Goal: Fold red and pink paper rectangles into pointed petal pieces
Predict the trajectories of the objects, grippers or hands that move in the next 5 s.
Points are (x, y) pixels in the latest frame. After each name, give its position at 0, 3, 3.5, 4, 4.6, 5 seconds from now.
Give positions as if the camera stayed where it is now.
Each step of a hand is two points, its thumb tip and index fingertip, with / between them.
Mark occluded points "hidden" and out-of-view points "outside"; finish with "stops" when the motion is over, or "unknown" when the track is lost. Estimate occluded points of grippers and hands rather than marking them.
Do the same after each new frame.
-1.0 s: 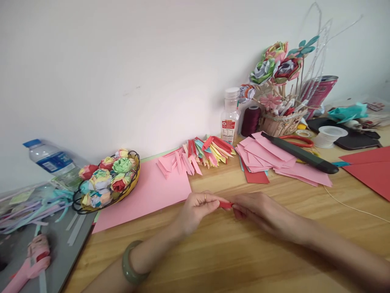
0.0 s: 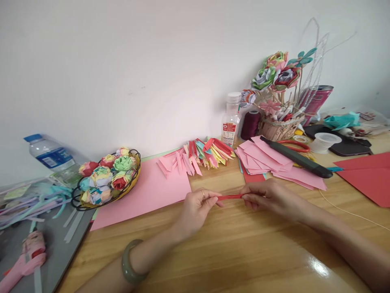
narrow folded red paper petal: (230, 197) (225, 147) stops
red paper rectangle: (253, 177) (255, 164) (247, 184) (236, 204) (231, 197) (228, 195)
right hand: (243, 194)/(247, 206) (269, 165)/(269, 166) (266, 194)/(269, 198) (258, 208)/(248, 213) (247, 199)/(246, 206) (237, 196)/(236, 200)

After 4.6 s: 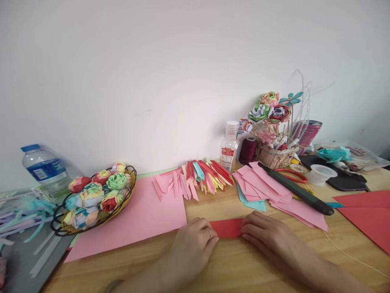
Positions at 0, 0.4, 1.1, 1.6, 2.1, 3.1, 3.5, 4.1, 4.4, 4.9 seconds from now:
red paper rectangle: (227, 229) (224, 226) (225, 229) (224, 223) (223, 222) (221, 223) stops
left hand: (214, 236)/(218, 241) (214, 236)/(216, 236) (218, 237)/(217, 242) (212, 232)/(213, 238) (212, 225)/(211, 234) (204, 226)/(207, 231) (202, 225)/(207, 230) (203, 224)/(206, 229) (203, 223)/(207, 228) (203, 225)/(206, 234)
right hand: (245, 234)/(244, 242) (234, 229)/(233, 234) (235, 232)/(237, 240) (239, 226)/(236, 232) (238, 220)/(239, 227) (234, 212)/(235, 213) (232, 211)/(235, 215) (233, 214)/(235, 215) (235, 218)/(234, 221) (238, 217)/(230, 221)

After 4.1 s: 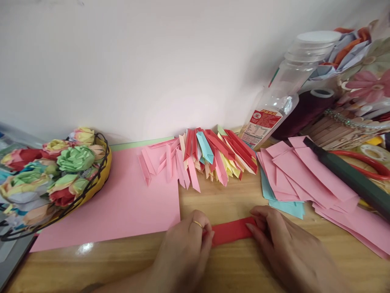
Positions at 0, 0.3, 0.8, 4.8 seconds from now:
right hand: (254, 223)/(254, 219) (253, 224)/(249, 223) (262, 231)/(244, 226) outside

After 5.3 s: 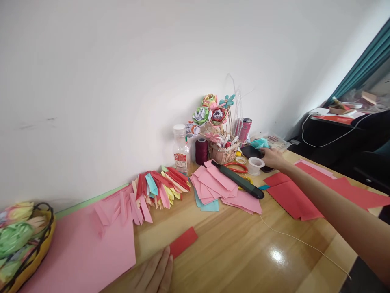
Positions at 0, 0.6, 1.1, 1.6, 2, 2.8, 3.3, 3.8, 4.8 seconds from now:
red paper rectangle: hidden (176, 241) (170, 246) (166, 260) (178, 253) (187, 243) (184, 241) (185, 240) (187, 250)
right hand: (255, 151)/(257, 146) outside/(169, 256) (202, 254)/(186, 234) (196, 241)/(194, 235) (190, 246)/(188, 248) (195, 259)/(196, 269) (191, 256)/(196, 264) (191, 256)/(196, 262) (192, 281)/(182, 276)

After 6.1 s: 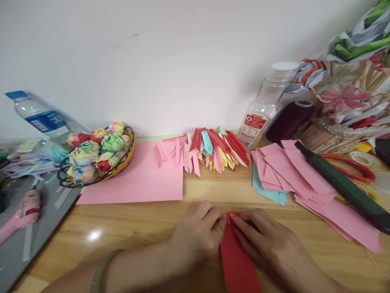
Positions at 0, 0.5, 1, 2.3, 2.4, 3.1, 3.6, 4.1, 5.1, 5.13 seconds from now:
red paper rectangle: (238, 256) (240, 257) (240, 256) (246, 254) (247, 254) (246, 254) (248, 254) (247, 253) (238, 242) (235, 234)
left hand: (223, 219)/(221, 225) (228, 230)/(225, 241) (226, 223)/(224, 235) (221, 231)/(230, 224) (221, 229)/(230, 223) (219, 228)/(230, 224) (220, 227)/(230, 224) (219, 227)/(228, 224) (216, 218)/(232, 219) (217, 220)/(231, 219)
right hand: (242, 229)/(230, 220) (243, 227)/(231, 221) (244, 231)/(228, 218) (247, 223)/(234, 214) (248, 228)/(232, 217) (254, 231)/(235, 221) (255, 232)/(235, 220) (254, 234)/(236, 226) (263, 266)/(246, 262) (259, 259)/(244, 254)

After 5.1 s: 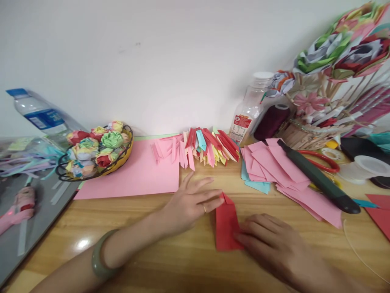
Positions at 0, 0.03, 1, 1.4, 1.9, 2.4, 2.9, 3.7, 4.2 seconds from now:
red paper rectangle: (227, 223) (226, 217) (218, 194) (217, 194) (218, 193) (223, 202) (236, 220) (228, 226) (228, 226)
left hand: (209, 204)/(223, 204) (210, 204)/(222, 204) (209, 220)/(208, 224) (209, 218)/(212, 219) (210, 216)/(211, 221) (211, 209)/(213, 205) (213, 212)/(218, 208) stops
right hand: (248, 240)/(235, 240) (245, 235)/(233, 234) (222, 203)/(225, 212) (222, 203)/(224, 212) (227, 201)/(224, 205) (219, 226)/(213, 212) (229, 199)/(224, 195) (233, 208)/(221, 205) (231, 210)/(221, 209)

